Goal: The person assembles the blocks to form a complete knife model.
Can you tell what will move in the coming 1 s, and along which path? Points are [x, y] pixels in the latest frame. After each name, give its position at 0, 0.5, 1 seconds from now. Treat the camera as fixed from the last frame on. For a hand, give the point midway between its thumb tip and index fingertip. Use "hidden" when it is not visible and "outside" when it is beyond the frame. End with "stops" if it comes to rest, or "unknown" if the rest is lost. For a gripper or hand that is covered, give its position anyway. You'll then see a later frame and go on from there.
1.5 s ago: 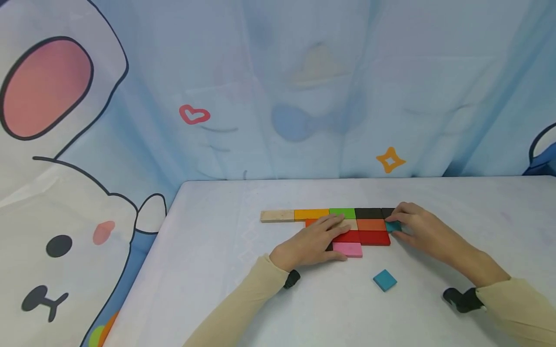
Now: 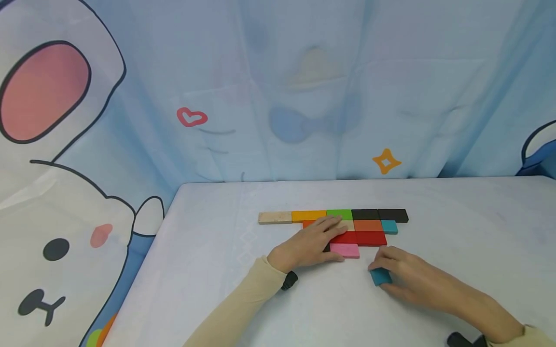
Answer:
teal square block: [381, 276] [370, 254] [367, 253]
right hand: [385, 279] [377, 253] [375, 252]

